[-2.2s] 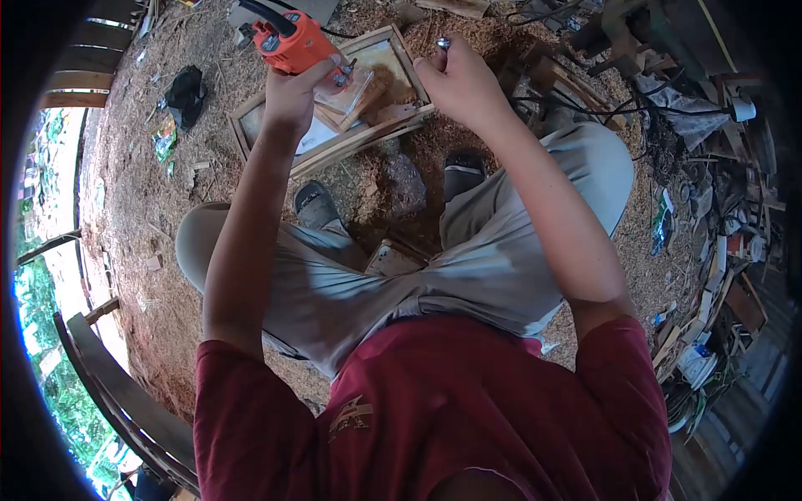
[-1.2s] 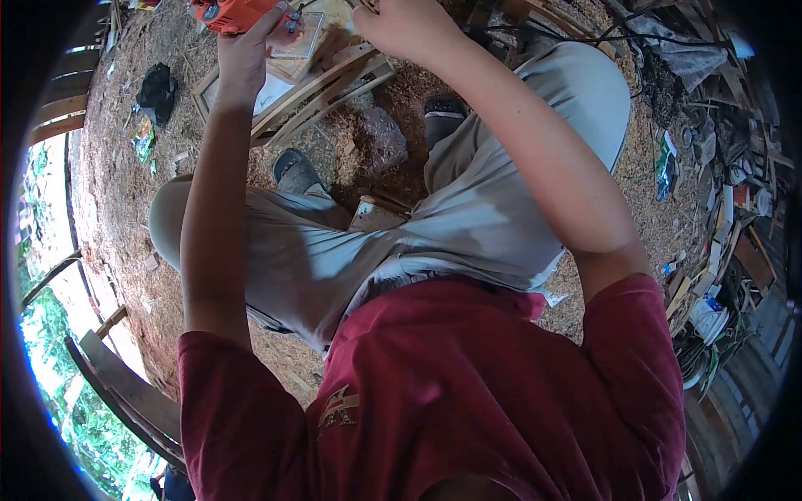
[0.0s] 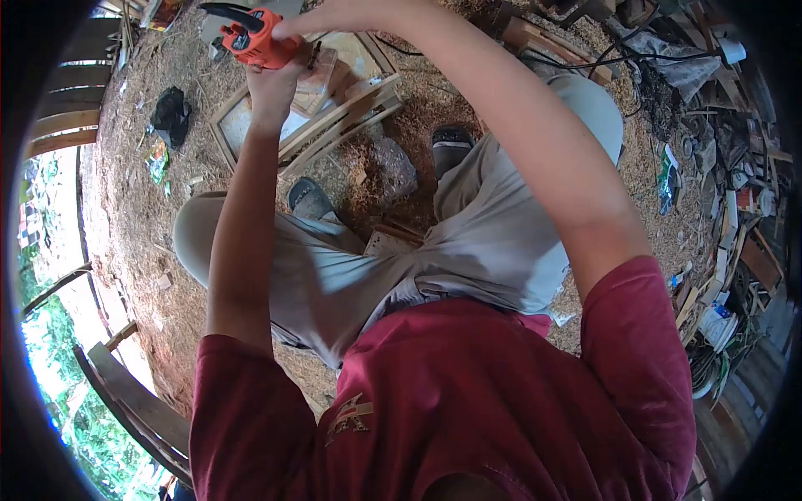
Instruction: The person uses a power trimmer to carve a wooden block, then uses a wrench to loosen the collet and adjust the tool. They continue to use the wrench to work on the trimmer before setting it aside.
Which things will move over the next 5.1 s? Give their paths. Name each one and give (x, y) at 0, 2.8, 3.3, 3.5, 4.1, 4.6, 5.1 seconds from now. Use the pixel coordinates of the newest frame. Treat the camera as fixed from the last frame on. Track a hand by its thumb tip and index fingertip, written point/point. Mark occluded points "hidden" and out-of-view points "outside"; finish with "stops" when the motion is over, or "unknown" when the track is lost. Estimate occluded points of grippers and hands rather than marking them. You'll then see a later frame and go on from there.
orange power trimmer: (267, 41) hidden hidden hidden (262, 58) (258, 57) (252, 57)

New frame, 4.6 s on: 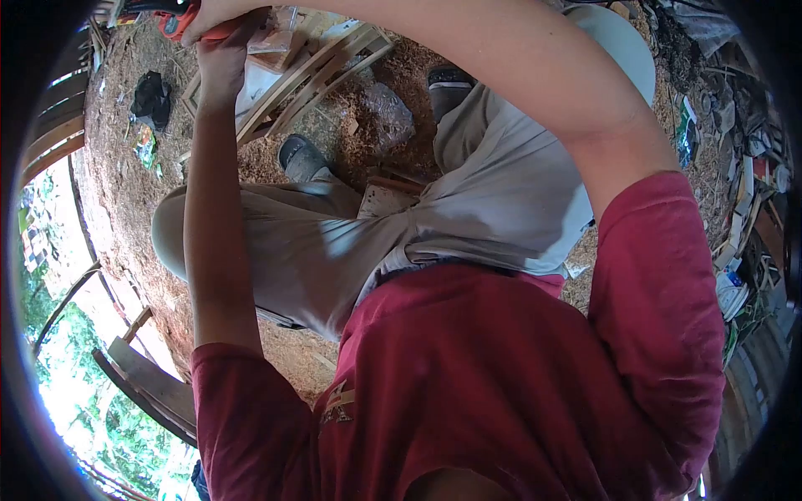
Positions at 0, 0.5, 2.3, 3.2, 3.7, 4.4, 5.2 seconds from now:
orange power trimmer: (207, 23) (201, 25) (217, 11) (220, 10) (235, 9) (225, 13) (216, 19)
silver wrench: hidden hidden outside outside (284, 103) (295, 79) (310, 48)
thin black hex key: hidden hidden hidden hidden (236, 120) (251, 92) (278, 52)
left hand: (257, 17)/(242, 0) (233, 27)/(225, 14) (256, 17)/(239, 3) (258, 15)/(248, 7) (265, 35)/(252, 20) (252, 44)/(240, 21) (252, 37)/(243, 17)
right hand: (194, 34)/outside (187, 40)/outside outside outside (276, 108)/(283, 99) (241, 110)/(248, 106) (290, 59)/(296, 58)

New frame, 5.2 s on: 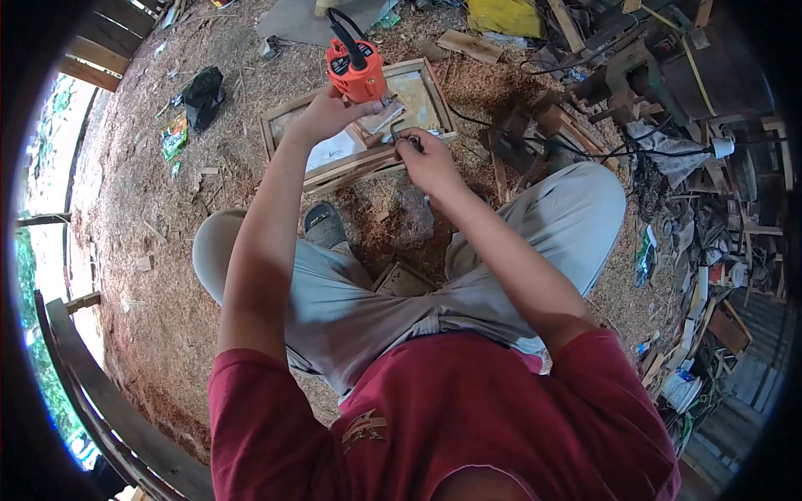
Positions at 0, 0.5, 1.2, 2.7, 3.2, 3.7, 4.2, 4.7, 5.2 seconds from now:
silver wrench: (412, 142) (412, 133) (399, 127) (406, 128) (411, 120) (406, 128) (407, 123) (410, 120) (428, 92)
thin black hex key: (395, 133) (393, 128) (389, 121) hidden hidden hidden hidden hidden (409, 114)
left hand: (381, 109)/(372, 85) (388, 97)/(385, 88) (376, 108)/(376, 91) (388, 126)/(391, 83) (384, 119)/(383, 74) (392, 124)/(388, 88) (393, 120)/(388, 83) stops
right hand: (397, 142)/(396, 143) (402, 140)/(404, 136) (403, 133)/(399, 130) (416, 132)/(412, 125) (418, 123)/(417, 115) (415, 133)/(412, 122) (418, 131)/(413, 120) (420, 124)/(416, 118) (430, 97)/(434, 93)

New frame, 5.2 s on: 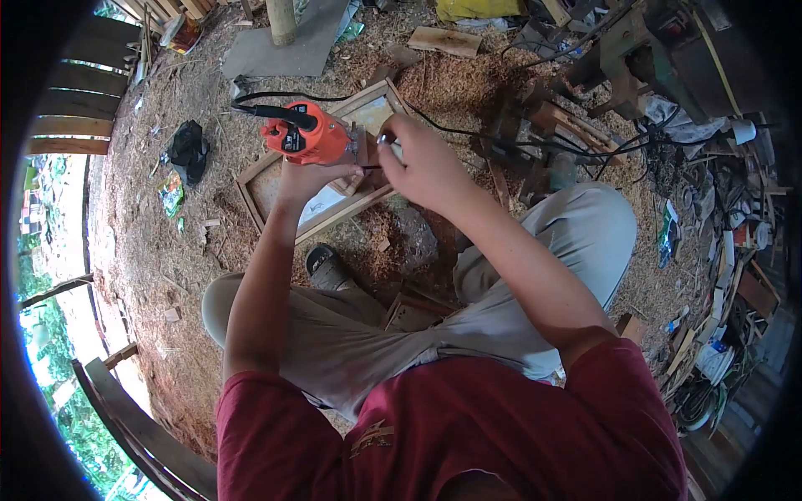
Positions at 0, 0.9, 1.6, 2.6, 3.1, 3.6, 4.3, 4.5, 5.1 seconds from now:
silver wrench: (383, 140) (390, 108) (384, 115) (380, 127) (382, 121) (383, 126) stops
right hand: (386, 147)/(391, 138) (422, 102)/(405, 99) (410, 110)/(404, 109) (405, 131)/(405, 120) (405, 127)/(407, 115) (401, 128)/(408, 123) (399, 134)/(405, 124) (402, 131)/(407, 121) (390, 135)/(398, 126)

